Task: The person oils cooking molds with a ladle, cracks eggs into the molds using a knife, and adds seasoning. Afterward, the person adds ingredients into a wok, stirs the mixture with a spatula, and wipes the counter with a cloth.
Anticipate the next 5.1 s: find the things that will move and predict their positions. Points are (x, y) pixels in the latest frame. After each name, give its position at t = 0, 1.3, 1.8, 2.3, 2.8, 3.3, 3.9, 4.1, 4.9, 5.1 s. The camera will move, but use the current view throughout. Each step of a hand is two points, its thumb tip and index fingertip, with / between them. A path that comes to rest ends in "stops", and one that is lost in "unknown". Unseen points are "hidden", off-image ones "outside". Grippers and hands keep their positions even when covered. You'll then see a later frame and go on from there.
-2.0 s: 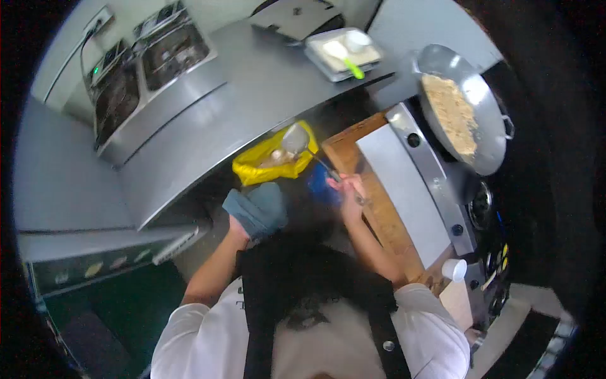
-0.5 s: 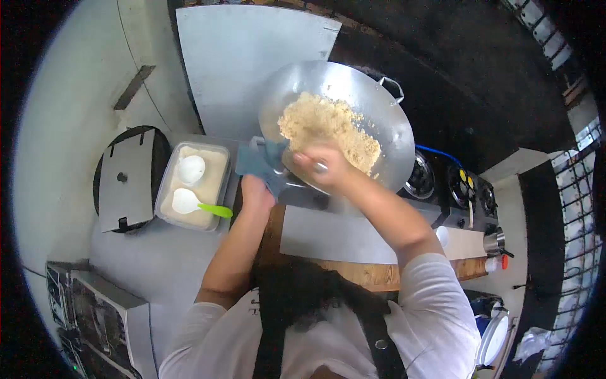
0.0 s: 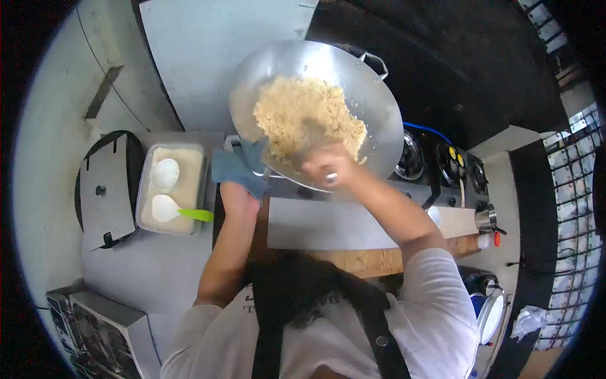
blue-grey cloth: (241, 167) (239, 156) (239, 162) (244, 166) (242, 161) (242, 161) (239, 212) (246, 244) (271, 239) (271, 240)
metal spatula: (319, 147) (351, 118) (357, 166) (318, 142) (338, 165) (343, 92) (378, 153) (359, 162) (343, 185) (343, 185)
left hand: (229, 150)/(243, 140) (224, 136)/(247, 132) (234, 145)/(246, 143) (241, 149)/(254, 147) (233, 142)/(250, 138) (230, 139)/(250, 139) (213, 186)/(240, 180) (232, 224)/(254, 211) (274, 234)/(279, 228) (277, 237)/(282, 235)
right hand: (307, 169)/(317, 170) (350, 109)/(355, 118) (349, 223)/(370, 224) (298, 162)/(308, 163) (331, 178)/(344, 181) (336, 94)/(349, 103) (381, 178)/(390, 185) (352, 183)/(366, 191) (281, 261)/(282, 253) (282, 264)/(282, 253)

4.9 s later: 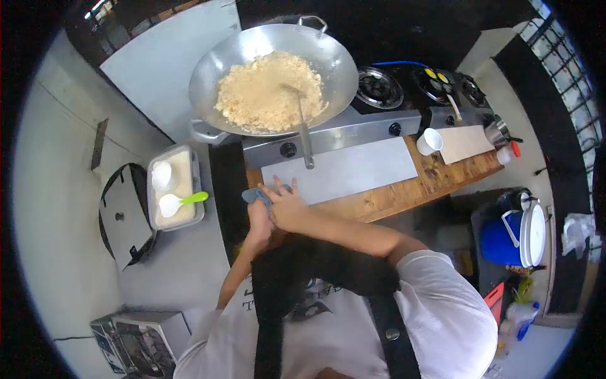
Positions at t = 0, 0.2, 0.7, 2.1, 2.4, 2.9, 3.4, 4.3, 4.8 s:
blue-grey cloth: (259, 196) (259, 200) (235, 208) (309, 289) (294, 272) outside outside outside outside
left hand: (261, 192)/(266, 186) (266, 194)/(271, 192) (252, 195)/(251, 196) (351, 343)/(341, 350) (366, 337)/(360, 339) (376, 377)/outside outside outside outside
right hand: (272, 213)/(273, 207) (277, 218)/(276, 209) (261, 208)/(261, 200) (299, 262)/(293, 270) (275, 228)/(265, 225) (352, 378)/(349, 377) outside (221, 336)/(210, 338) (235, 361)/(229, 361)

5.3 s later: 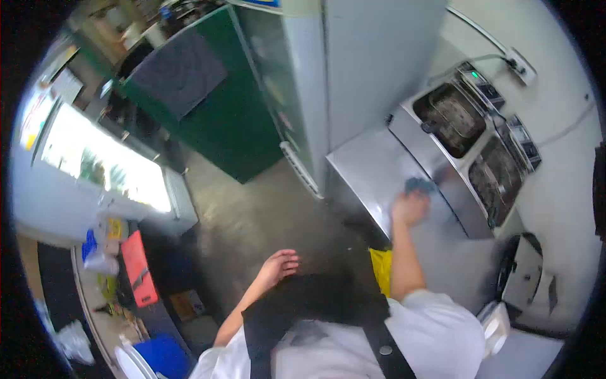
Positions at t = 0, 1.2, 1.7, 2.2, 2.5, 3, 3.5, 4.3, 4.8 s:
blue-grey cloth: (418, 189) (451, 269) (494, 266) (414, 353) (414, 320) (442, 282) stops
left hand: (289, 254)/(294, 249) (352, 250)/(355, 249) (355, 268)/(359, 267) (330, 248)/(337, 246) (299, 220)/(323, 209) (141, 319)/(141, 339) (153, 360)/outside unknown
right hand: (404, 191)/(418, 190) (442, 275)/(456, 270) (491, 268)/(500, 265) (422, 353)/(424, 346) (440, 325)/(437, 312) (360, 308)/(360, 307) (351, 343)/(353, 340) (393, 371)/(402, 371) (311, 298)/(313, 295)

